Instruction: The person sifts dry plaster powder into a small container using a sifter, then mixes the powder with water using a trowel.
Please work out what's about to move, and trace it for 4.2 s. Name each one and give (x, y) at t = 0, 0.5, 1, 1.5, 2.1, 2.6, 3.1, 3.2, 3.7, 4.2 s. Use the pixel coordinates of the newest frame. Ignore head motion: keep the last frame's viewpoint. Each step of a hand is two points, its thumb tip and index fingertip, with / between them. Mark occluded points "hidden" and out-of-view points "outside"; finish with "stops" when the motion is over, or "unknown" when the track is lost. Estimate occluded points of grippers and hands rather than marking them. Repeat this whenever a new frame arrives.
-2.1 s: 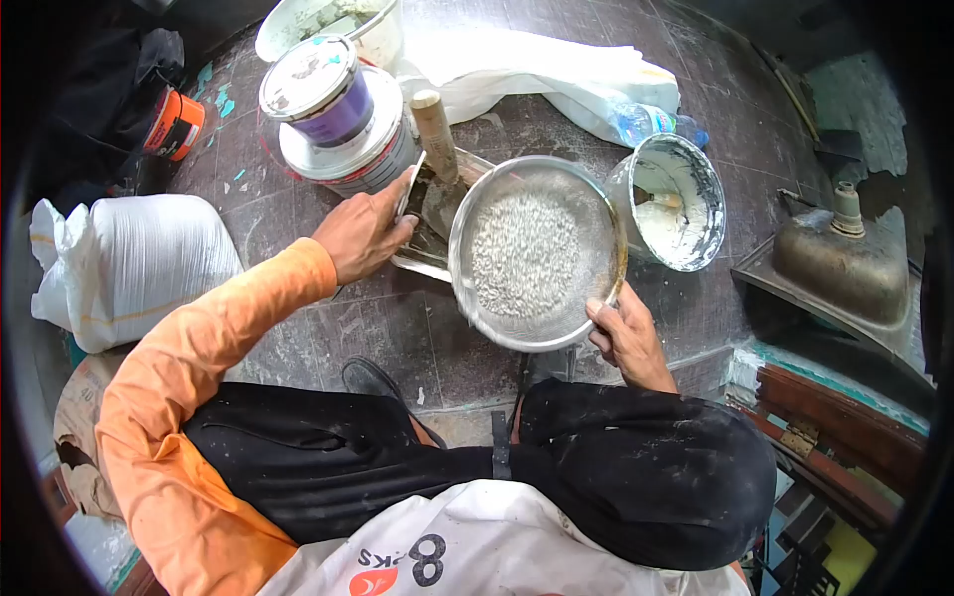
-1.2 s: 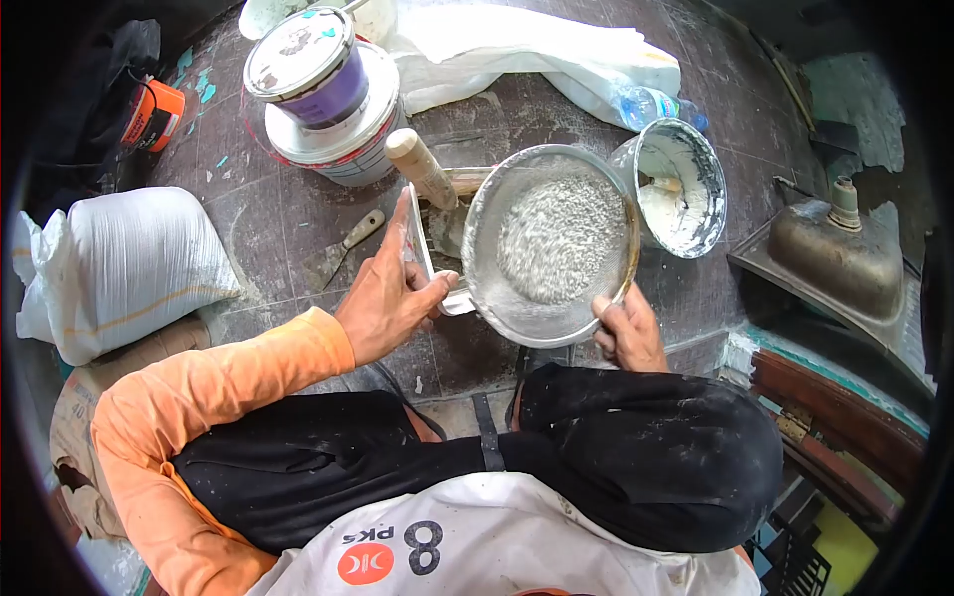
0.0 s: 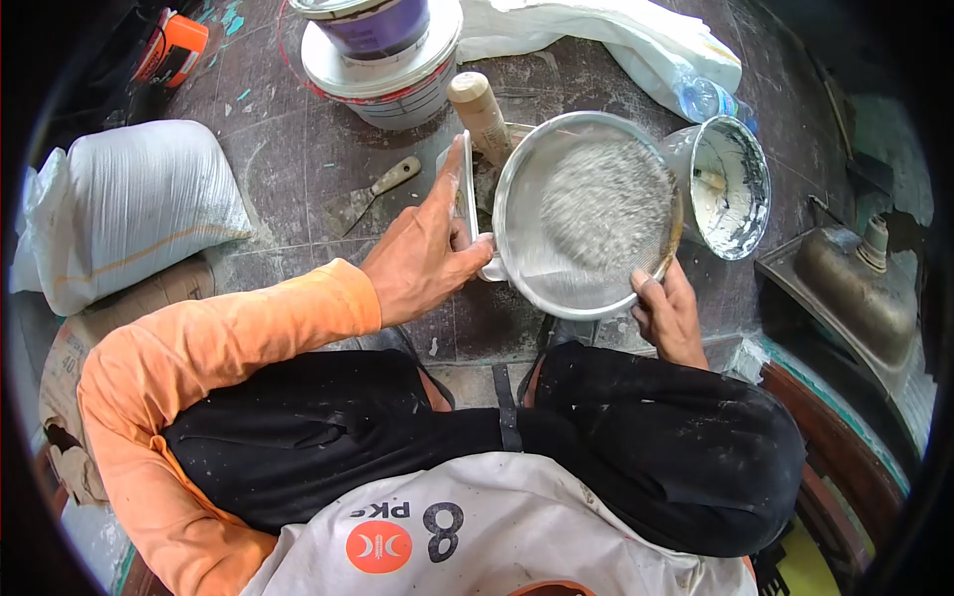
round metal sifter: (587, 215) (600, 215) (612, 213) (606, 222) (648, 186) (644, 193) (639, 196) (611, 210) (615, 207) (615, 202)
white rectangular plastic container: (514, 204) (513, 197) (520, 203) (526, 199) (548, 201) (548, 201) (546, 201) (517, 201) stops
right hand: (641, 271)/(637, 250) (653, 266)/(651, 242) (659, 271)/(658, 239) (663, 273)/(658, 246) (682, 252)/(675, 233) (678, 265)/(673, 235) (678, 264)/(675, 234) (659, 273)/(654, 248) (665, 266)/(658, 244) (664, 261)/(659, 242)

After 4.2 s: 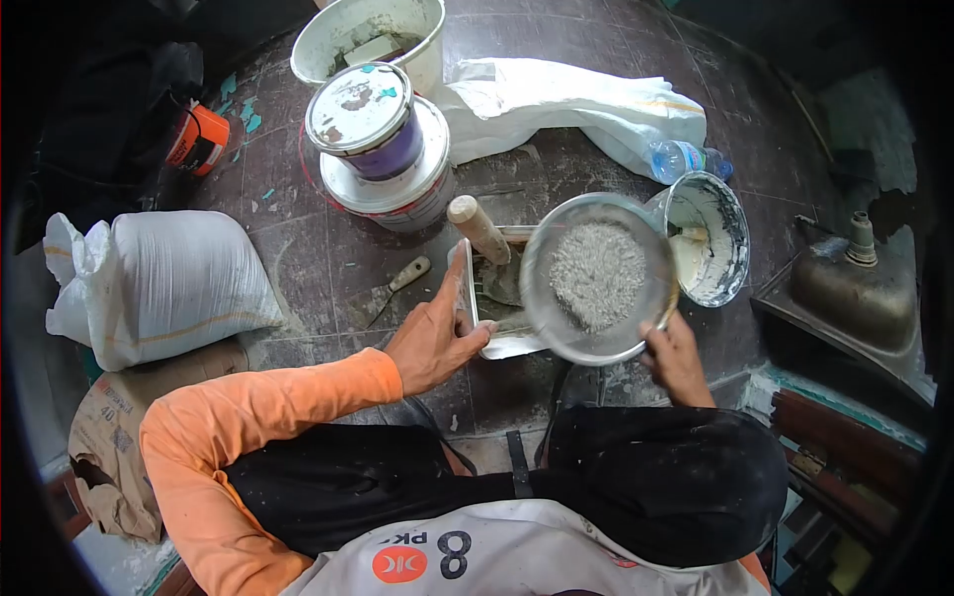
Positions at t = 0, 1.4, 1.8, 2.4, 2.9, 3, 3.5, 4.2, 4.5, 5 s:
round metal sifter: (598, 279) (621, 270) (598, 290) (610, 284) (690, 242) (657, 261) (580, 286) (582, 278) (568, 291) (584, 284)
white rectangular plastic container: (514, 294) (528, 285) (515, 285) (523, 284) (493, 289) (486, 292) (477, 290) (487, 292) (475, 292) (488, 293)
left hand: (489, 329)/(452, 245) (483, 324)/(452, 242) (480, 323)/(449, 243) (474, 323)/(447, 241) (418, 309)/(408, 239) (409, 309)/(401, 244) (428, 312)/(421, 232) (433, 311)/(427, 235) stops
right hand: (645, 323)/(642, 306) (656, 314)/(650, 308) (642, 321)/(637, 317) (651, 316)/(646, 301) (719, 298)/(712, 282) (692, 308)/(690, 294) (632, 323)/(629, 305) (631, 338)/(629, 310) (626, 325)/(624, 304) (633, 328)/(633, 307)

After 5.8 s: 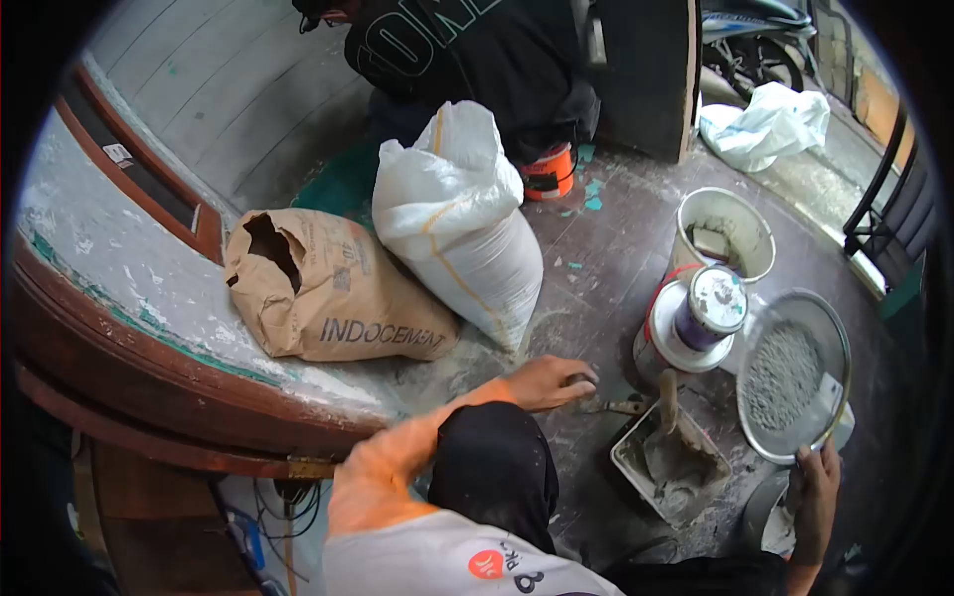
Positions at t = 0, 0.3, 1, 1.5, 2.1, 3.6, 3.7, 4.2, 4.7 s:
round metal sifter: (793, 375) (714, 220) (466, 166) (485, 195) (409, 193) (383, 186) (382, 178) (435, 170) (429, 165)
white woven sack of powder: (462, 231) (474, 234) (475, 252) (476, 253) (471, 243) (460, 238) (460, 240) (460, 227) (470, 235)
left hand: (588, 392)/(590, 378) (445, 177)/(459, 147) (424, 246)/(418, 253) (397, 185)/(363, 144) (341, 166)/(346, 160) (355, 200)/(339, 186) (360, 208)/(340, 193) (446, 249)/(398, 211) (421, 240)/(361, 217)
right hand: (805, 450)/(808, 423) (792, 305)/(778, 292) (524, 171)/(539, 177) (548, 194)/(558, 197) (466, 197)/(457, 184) (411, 181)/(417, 178) (413, 181)/(420, 175) (465, 180)/(469, 187) (480, 186)/(488, 200)

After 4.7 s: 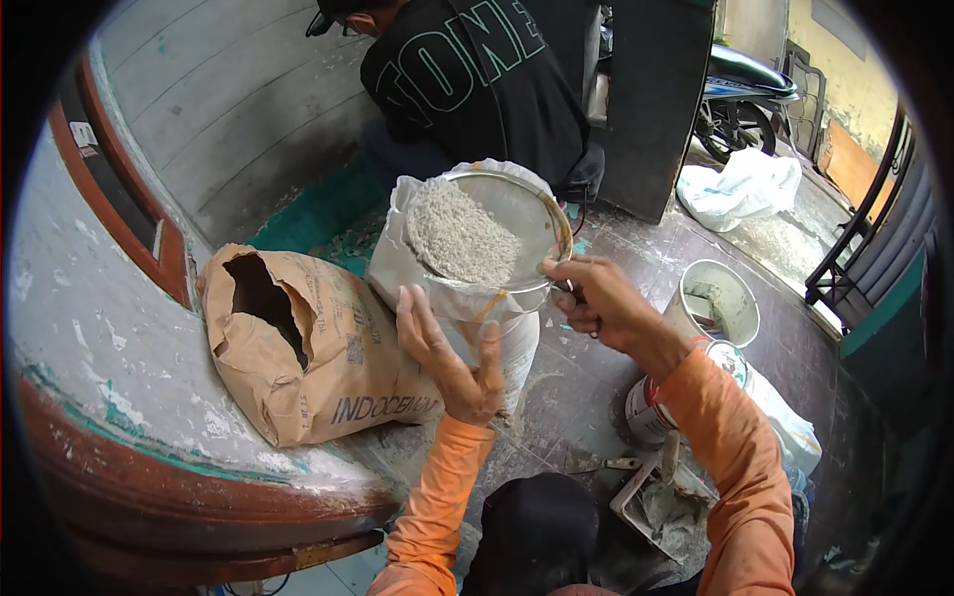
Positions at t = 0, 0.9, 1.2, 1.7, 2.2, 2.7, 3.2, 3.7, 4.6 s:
round metal sifter: (486, 231) (761, 401) (746, 508) (718, 526) (722, 528) (723, 521) (723, 521) (724, 519) (707, 535)
left hand: (486, 325)/(412, 290) (633, 404)/(631, 390) (617, 497)/(618, 467) (659, 494)/(654, 480) (663, 494)/(661, 479) stops
right hand: (545, 266)/(550, 281) (807, 436)/(796, 431) (760, 546)/(759, 540) (731, 561)/(727, 554) (733, 557)/(732, 550) (737, 550)/(738, 540) (738, 548)/(738, 540) (738, 546)/(738, 539) (724, 561)/(723, 554)

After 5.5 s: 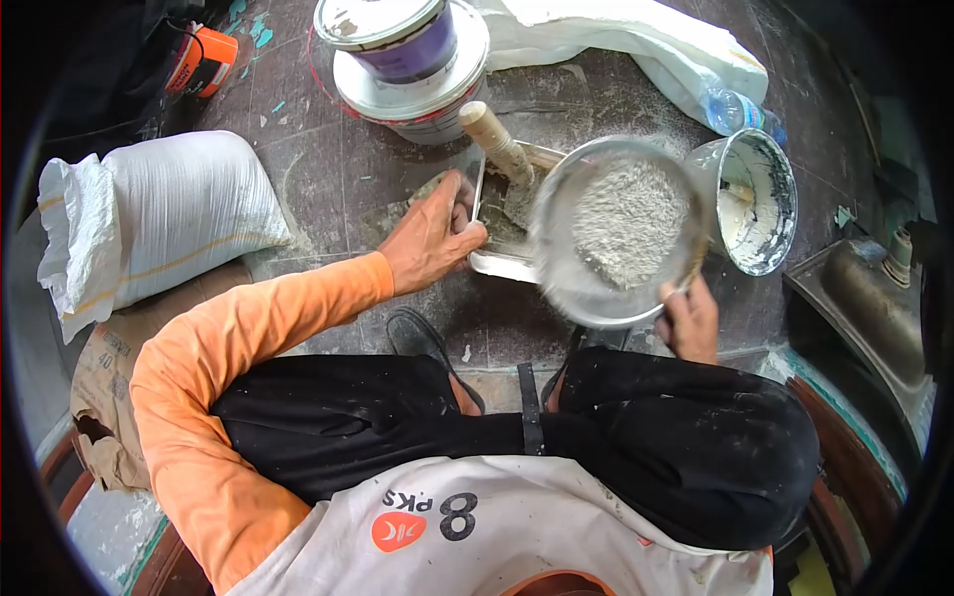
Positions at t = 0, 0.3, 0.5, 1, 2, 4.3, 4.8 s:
round metal sifter: (619, 231) (605, 247) (621, 213) (609, 225) (616, 228) (680, 253) (672, 254)
white rectangular plastic container: (519, 213) (516, 213) (526, 215) (518, 215) (527, 218) (549, 219) (551, 219)
right hand: (665, 291)/(663, 268) (662, 295)/(658, 274) (669, 275)/(665, 255) (658, 285)/(653, 266) (662, 287)/(657, 266) (709, 295)/(706, 275) (698, 316)/(705, 289)

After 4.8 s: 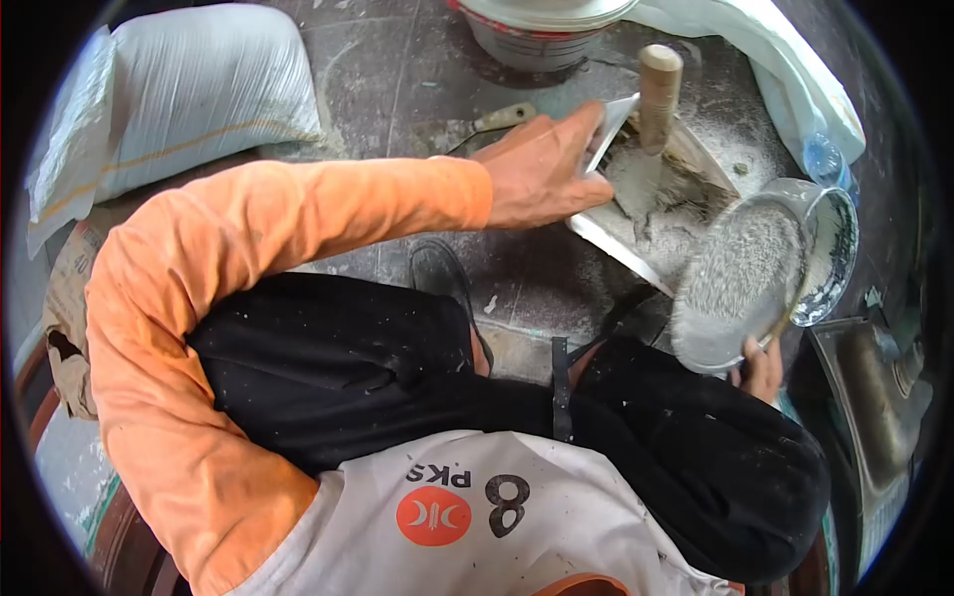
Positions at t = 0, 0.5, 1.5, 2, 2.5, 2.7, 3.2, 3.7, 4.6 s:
round metal sifter: (741, 279) (741, 277) (771, 267) (756, 268) (732, 262) (736, 260) hidden hidden hidden
white rectangular plastic container: (659, 204) (659, 202) (663, 209) (665, 203) (659, 198) (658, 197) (650, 211) (643, 212) (560, 180)
left hand: (598, 188)/(584, 146) (601, 190)/(586, 152) (597, 184)/(580, 150) (598, 190)/(585, 154) (601, 185)/(588, 151) (602, 187)/(588, 152) (563, 192)/(556, 153) (563, 203)/(563, 153) (462, 160)/(461, 150)
right hand: (745, 350)/(759, 325) (746, 344)/(758, 321) (759, 328)/(761, 307) (753, 329)/(756, 305) stops

